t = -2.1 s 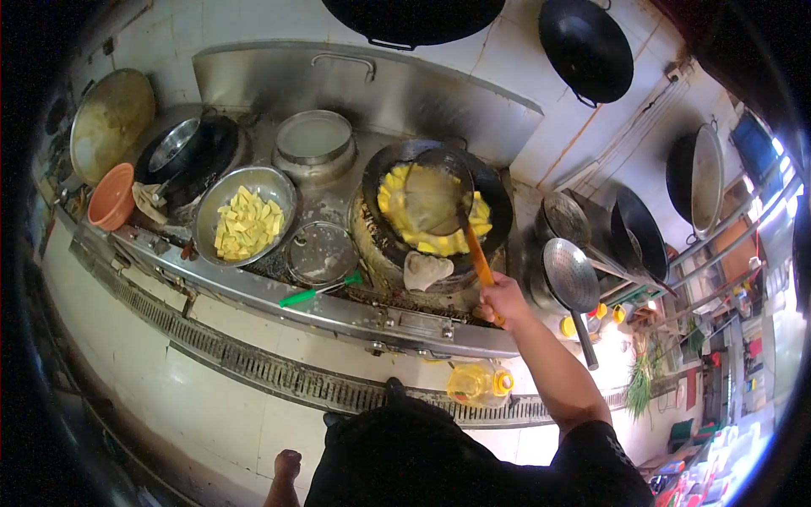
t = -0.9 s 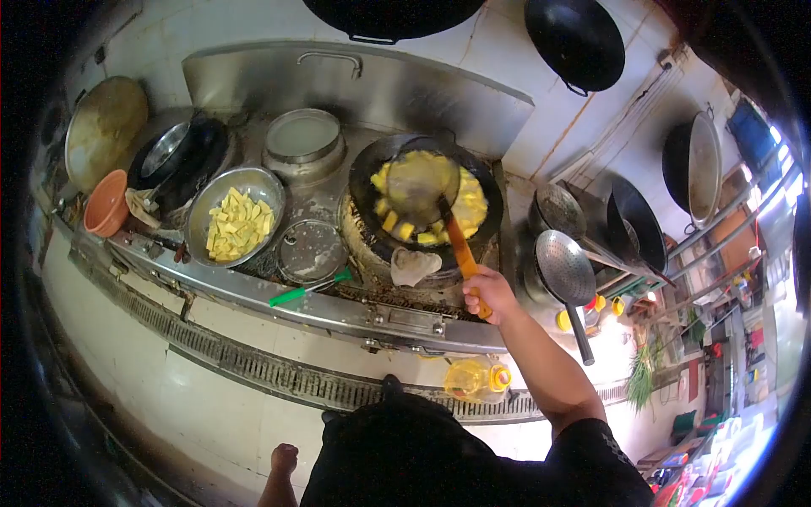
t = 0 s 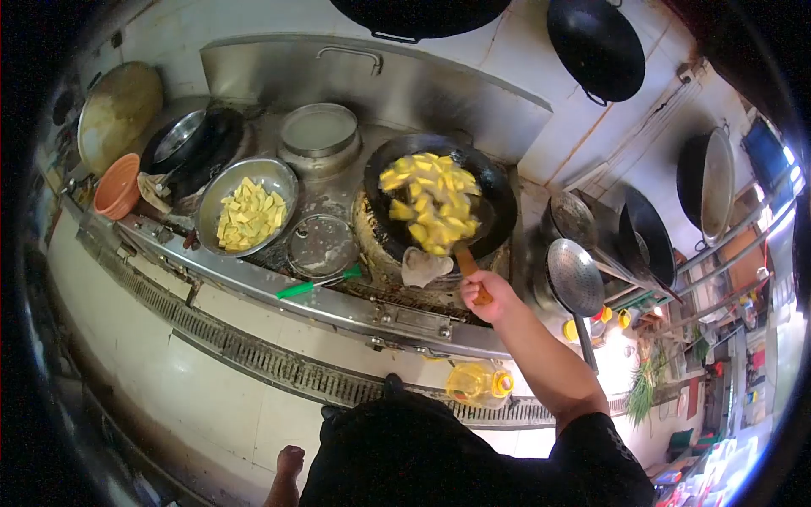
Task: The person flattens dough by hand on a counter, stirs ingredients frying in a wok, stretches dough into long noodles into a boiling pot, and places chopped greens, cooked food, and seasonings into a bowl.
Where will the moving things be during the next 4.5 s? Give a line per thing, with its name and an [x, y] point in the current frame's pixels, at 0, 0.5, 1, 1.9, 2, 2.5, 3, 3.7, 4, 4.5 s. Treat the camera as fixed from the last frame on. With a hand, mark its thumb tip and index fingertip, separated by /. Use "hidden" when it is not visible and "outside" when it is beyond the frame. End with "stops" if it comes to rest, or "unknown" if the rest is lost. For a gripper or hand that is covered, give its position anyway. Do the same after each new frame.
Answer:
wire skimmer with wooden handle: [450, 231] [468, 215] [478, 198] [440, 224] [421, 223] hidden hidden hidden hidden hidden
left hand: [300, 454]/[300, 454] [300, 462]/[299, 461] [298, 453]/[298, 453] [256, 473]/[257, 474] [252, 473]/[253, 474] [191, 436]/[193, 437] [166, 434]/[170, 439] [59, 336]/[61, 341] [47, 331]/[49, 336] unknown
right hand: [473, 276]/[475, 279] [486, 272]/[486, 271] [486, 269]/[492, 260] [460, 302]/[470, 277] [430, 292]/[440, 270] [137, 300]/[131, 295] [103, 295]/[105, 294] [86, 256]/[89, 256] [60, 259]/[62, 257] unknown

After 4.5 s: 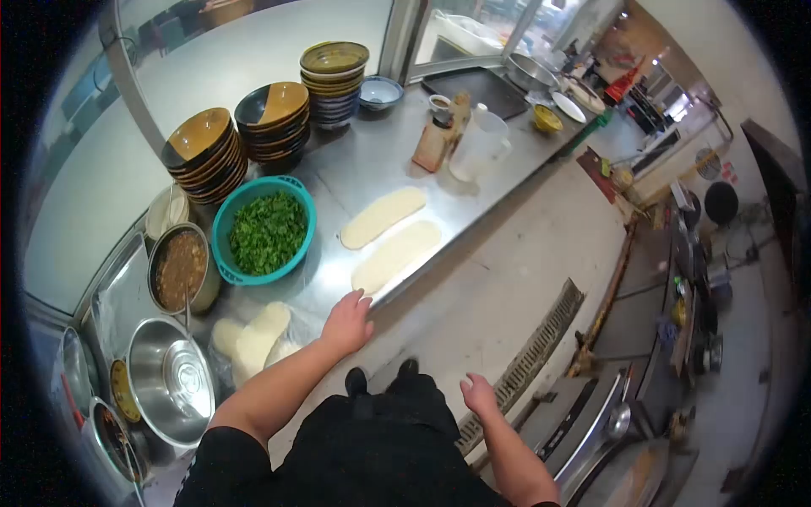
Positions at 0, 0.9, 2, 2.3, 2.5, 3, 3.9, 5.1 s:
flat strip of dough: [397, 256] [397, 256] [396, 253] [397, 256] [394, 252] [397, 247] [383, 215] [509, 170]
left hand: [370, 326]/[368, 303] [382, 218]/[365, 202] [398, 265]/[386, 242] [404, 266]/[389, 242] [390, 269]/[373, 248] [384, 259]/[363, 236] [352, 232]/[340, 238] [523, 155]/[508, 147]
right hand: [461, 383]/[468, 374] [388, 203]/[382, 184] unknown

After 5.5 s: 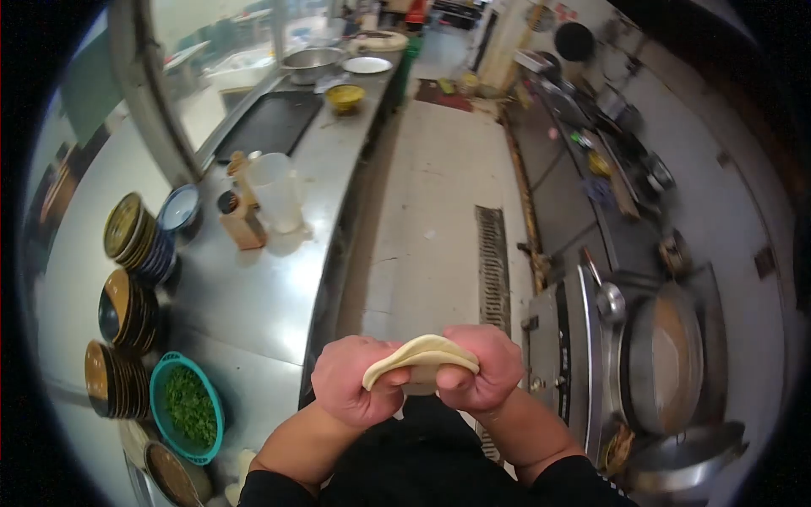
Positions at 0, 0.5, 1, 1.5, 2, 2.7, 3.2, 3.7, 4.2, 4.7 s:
flat strip of dough: [422, 355] [637, 415] [644, 410] [658, 417] [627, 415] [633, 420] [636, 431] [674, 371] [579, 368] [581, 380]
left hand: [413, 365]/[404, 356] [627, 419]/[617, 406] [645, 402]/[642, 395] [658, 401]/[653, 395] [632, 384]/[631, 391] [637, 401]/[633, 401] [624, 418]/[621, 416] [643, 348]/[654, 343] [548, 325]/[555, 325] [508, 300]/[512, 299]
right hand: [425, 384]/[443, 350] [652, 418]/[644, 406] [650, 415]/[644, 404] [672, 421]/[663, 419] [651, 405]/[640, 401] [652, 419]/[642, 419] [664, 429]/[651, 411] [698, 389]/[697, 365] [611, 395]/[612, 383] [634, 421]/[633, 411]

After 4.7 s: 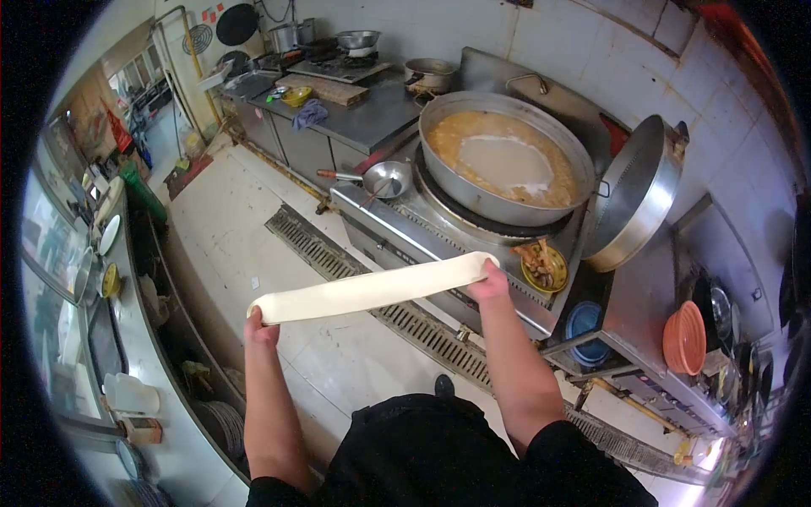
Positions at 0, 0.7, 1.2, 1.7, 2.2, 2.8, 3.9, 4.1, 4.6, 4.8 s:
flat strip of dough: [373, 290] [382, 332] [381, 328] [374, 319] [367, 314] [371, 319] [340, 316] [305, 1] [315, 360] [250, 16]
left hand: [251, 306]/[259, 299] [219, 343]/[227, 337] [198, 333]/[204, 330] [178, 331]/[188, 326] [161, 333]/[169, 331] [128, 349]/[135, 346] [70, 293]/[76, 286] [73, 291]/[75, 291] [54, 300]/[59, 304] [69, 310]/[73, 315]
right hand: [489, 254]/[478, 246] [537, 280]/[532, 276] [555, 274]/[547, 270] [560, 271]/[551, 267] [572, 263]/[562, 261] [607, 255]/[601, 252] [644, 216]/[630, 217] [637, 226]/[632, 231] [679, 212]/[669, 221] [658, 235]/[653, 240]

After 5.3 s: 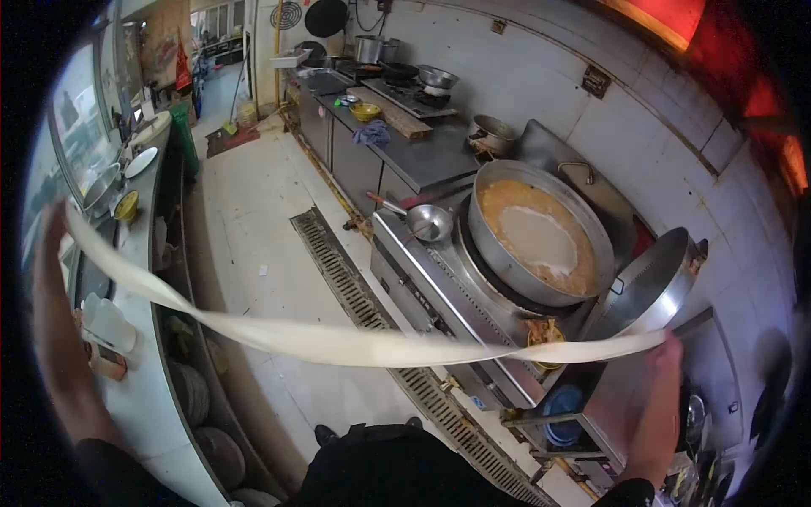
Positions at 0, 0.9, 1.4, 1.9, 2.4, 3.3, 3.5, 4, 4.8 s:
flat strip of dough: [361, 347] [324, 289] [314, 314] [299, 397] [315, 169] [329, 207] [276, 389] [317, 380] hidden
right hand: [667, 327]/[659, 326] [689, 334]/[693, 336] [675, 338]/[676, 343] [697, 335]/[699, 338] [699, 338]/[698, 339] [668, 348]/[670, 350] [708, 331]/[707, 335] [696, 280]/[683, 280] unknown

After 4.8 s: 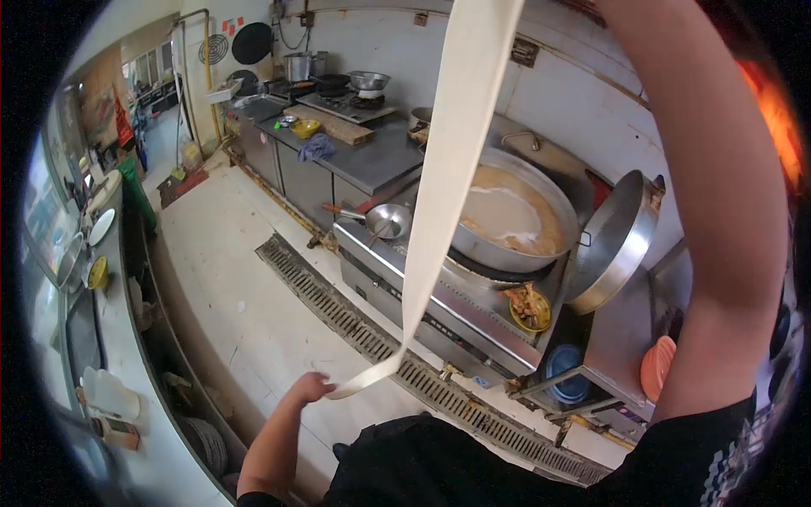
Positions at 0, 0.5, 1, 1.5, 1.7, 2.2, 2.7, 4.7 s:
flat strip of dough: hidden hidden [553, 153] [522, 141] [577, 186] [450, 251] [393, 337] [464, 182]

